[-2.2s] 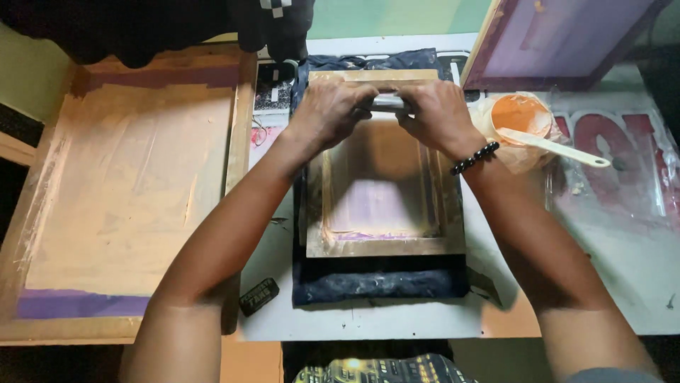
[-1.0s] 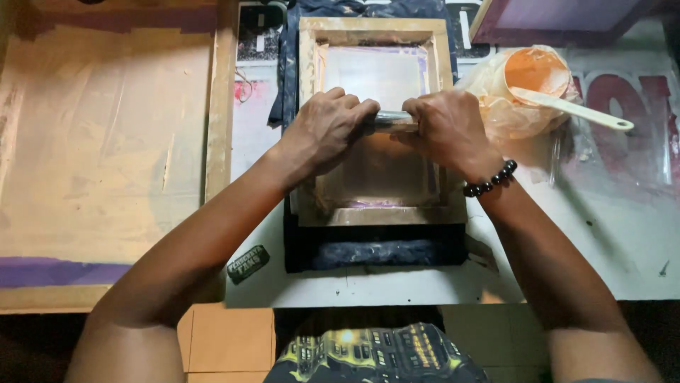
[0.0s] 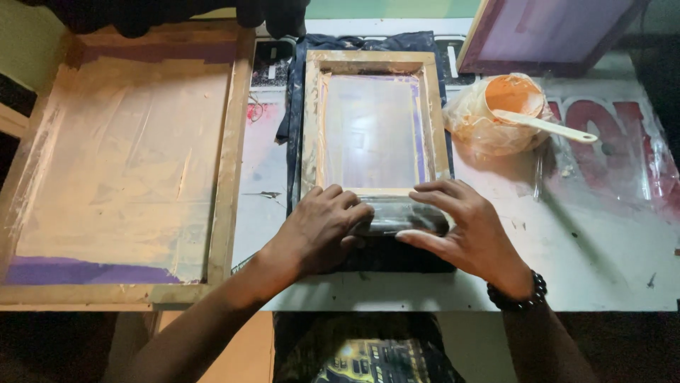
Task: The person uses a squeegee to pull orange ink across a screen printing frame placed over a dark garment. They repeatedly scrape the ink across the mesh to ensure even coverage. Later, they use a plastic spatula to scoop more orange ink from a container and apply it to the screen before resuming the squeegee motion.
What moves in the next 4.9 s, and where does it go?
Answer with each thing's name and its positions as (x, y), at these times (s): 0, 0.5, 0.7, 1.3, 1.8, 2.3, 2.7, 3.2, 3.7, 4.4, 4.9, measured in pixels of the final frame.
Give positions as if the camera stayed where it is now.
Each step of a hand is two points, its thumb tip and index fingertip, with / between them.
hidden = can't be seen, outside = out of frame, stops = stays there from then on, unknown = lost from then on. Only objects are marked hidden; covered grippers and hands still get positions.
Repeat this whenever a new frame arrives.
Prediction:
white plastic spatula: (544, 126) (545, 128) (539, 124) (528, 124) (538, 143) (552, 198) (556, 194) (547, 185) (567, 184) (549, 185) (545, 186)
plastic-wrapped orange ink container: (506, 111) (506, 111) (506, 111) (512, 106) (520, 122) (519, 164) (519, 168) stops
left hand: (355, 239)/(365, 216) (386, 212)/(386, 188) (402, 187)/(406, 150) (491, 157)/(504, 54) (489, 156)/(519, 67) (489, 199)/(514, 119) (488, 200)/(503, 141) (492, 199)/(503, 144) (493, 202)/(511, 143) (490, 200)/(512, 142) (485, 197)/(519, 141)
right hand: (408, 231)/(414, 202) (540, 138)/(574, 127) (546, 127)/(552, 127) (529, 135)/(539, 125) (530, 156)/(539, 147) (544, 238)/(562, 223) (544, 235)/(562, 218) (538, 222)/(551, 203) (560, 213)/(572, 204) (538, 210)/(551, 193) (535, 210)/(547, 195)

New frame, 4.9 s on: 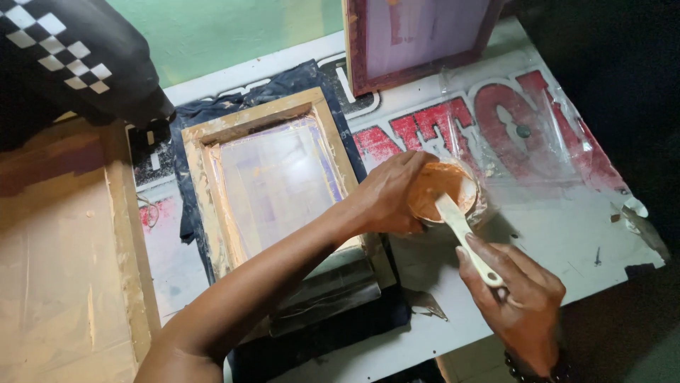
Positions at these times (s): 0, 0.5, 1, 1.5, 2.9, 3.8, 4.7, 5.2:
white plastic spatula: (464, 234) (472, 236) (477, 233) (466, 233) (468, 231) (474, 225) (478, 237) (496, 239)
left hand: (421, 230)/(435, 162) (416, 229)/(436, 162) (425, 235)/(435, 163) (436, 235)/(425, 178) (429, 235)/(420, 181) (442, 238)/(421, 182) (431, 238)/(418, 182) (441, 233)/(415, 182)
right hand: (463, 257)/(470, 238) (471, 262)/(478, 245) (476, 259)/(484, 241) (464, 253)/(470, 237) (468, 254)/(475, 236) (473, 238)/(477, 224) (483, 255)/(491, 246) (516, 267)/(518, 258)

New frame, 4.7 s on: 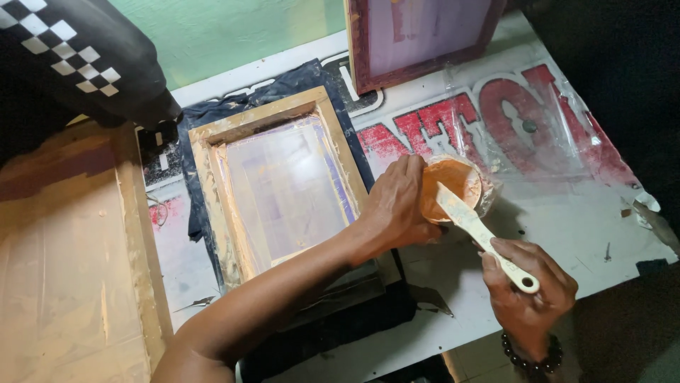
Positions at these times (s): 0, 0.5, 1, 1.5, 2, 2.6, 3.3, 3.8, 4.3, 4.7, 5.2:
white plastic spatula: (481, 234) (500, 236) (481, 225) (479, 233) (480, 229) (491, 242) (539, 222) (394, 201) (323, 196) (328, 197) (340, 211)
plastic-wrapped orange ink container: (452, 191) (449, 190) (451, 192) (451, 192) (448, 186) (447, 188) (444, 178) stops
left hand: (435, 236)/(421, 180) (445, 231)/(419, 180) (443, 237)/(422, 181) (434, 234)/(421, 179) (435, 228)/(414, 180) (442, 225)/(416, 176) (446, 243)/(424, 120) (273, 281)/(213, 205) (276, 350)/(211, 300) (275, 347)/(206, 303) (276, 344)/(209, 299)
right hand: (486, 252)/(494, 243) (521, 264)/(523, 255) (484, 240)/(490, 230) (485, 251)/(490, 241) (489, 259)/(496, 250) (513, 281)/(520, 273) (581, 274)/(589, 253) (429, 230)/(426, 198) (351, 220)/(331, 204) (359, 226)/(339, 211) (380, 236)/(356, 222)

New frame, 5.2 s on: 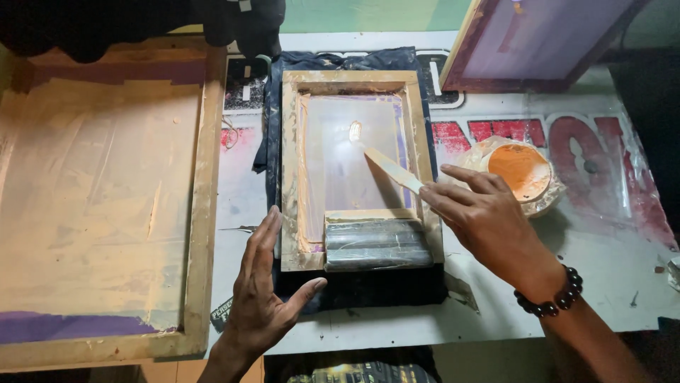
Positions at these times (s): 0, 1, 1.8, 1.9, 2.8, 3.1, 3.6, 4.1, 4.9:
white plastic spatula: (409, 181) (565, 214) (534, 203) (539, 208) (531, 215) (529, 212) (526, 216) (532, 215) (540, 217)
plastic-wrapped orange ink container: (514, 178) (511, 181) (514, 181) (515, 181) (511, 187) (512, 189) (510, 189) (508, 192) (508, 196)
left hand: (321, 280)/(278, 216) (490, 223)/(510, 128) (492, 217)/(501, 154) (493, 217)/(500, 153) (482, 210)/(501, 165) (481, 211)/(504, 164) (480, 207)/(512, 159) (477, 208)/(510, 162) (479, 213)/(505, 168)
right hand: (440, 214)/(422, 194) (573, 253)/(574, 224) (540, 237)/(536, 204) (545, 246)/(542, 212) (546, 262)/(535, 221) (545, 257)/(530, 214) (567, 277)/(527, 221) (575, 283)/(537, 231) (575, 281)/(543, 225)

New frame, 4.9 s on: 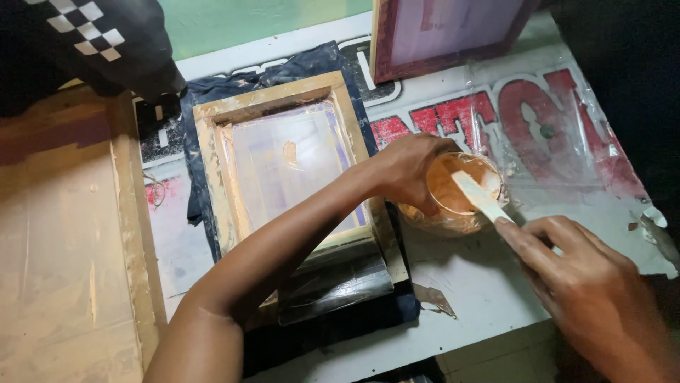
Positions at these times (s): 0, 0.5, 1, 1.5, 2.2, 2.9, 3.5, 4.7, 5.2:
white plastic spatula: (494, 211) (484, 213) (497, 199) (515, 196) (521, 210) (559, 221) (333, 211) (314, 193) (325, 207)
plastic-wrapped orange ink container: (460, 190) (464, 194) (464, 193) (465, 195) (461, 194) (452, 207) stops
left hand: (436, 212)/(455, 155) (447, 221)/(452, 159) (445, 219)/(450, 159) (448, 220)/(449, 164) (443, 223)/(446, 155) (444, 244)/(459, 128) (271, 229)/(239, 160) (268, 274)/(239, 207) (271, 278)/(246, 209)
right hand: (541, 271)/(497, 222) (511, 254)/(485, 214) (503, 213)/(501, 193) (533, 193)/(527, 187) (549, 213)/(542, 204) (619, 249)/(604, 238) (363, 239)/(347, 214) (348, 221)/(345, 222) (370, 235)/(374, 240)

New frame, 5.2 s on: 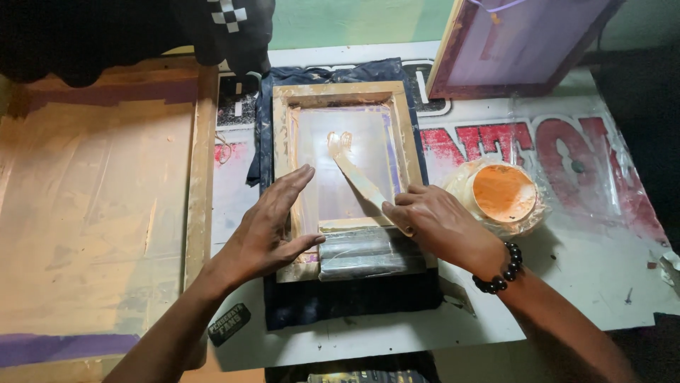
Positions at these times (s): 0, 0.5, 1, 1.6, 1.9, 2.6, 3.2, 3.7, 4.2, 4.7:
white plastic spatula: (371, 193) (456, 172) (572, 199) (384, 163) (379, 167) (385, 186) (550, 223) (526, 225) (514, 229) (499, 246)
plastic-wrapped orange ink container: (496, 198) (496, 198) (496, 198) (496, 198) (496, 198) (496, 198) (496, 198) (496, 198) (518, 187) (516, 185)
left hand: (320, 238)/(314, 171) (324, 235)/(317, 167) (342, 231)/(339, 165) (321, 226)/(311, 163) (320, 228)/(312, 165) (324, 230)/(319, 168) (328, 227)/(322, 164) (385, 243)/(391, 180) (477, 252)/(487, 150) (481, 234)/(482, 145)
right hand: (407, 225)/(411, 229) (482, 195)/(476, 177) (633, 222)/(630, 220) (404, 196)/(388, 178) (399, 202)/(384, 185) (409, 223)/(396, 208) (580, 269)/(571, 233) (534, 254)/(527, 229) (523, 268)/(524, 231) (498, 253)/(568, 203)

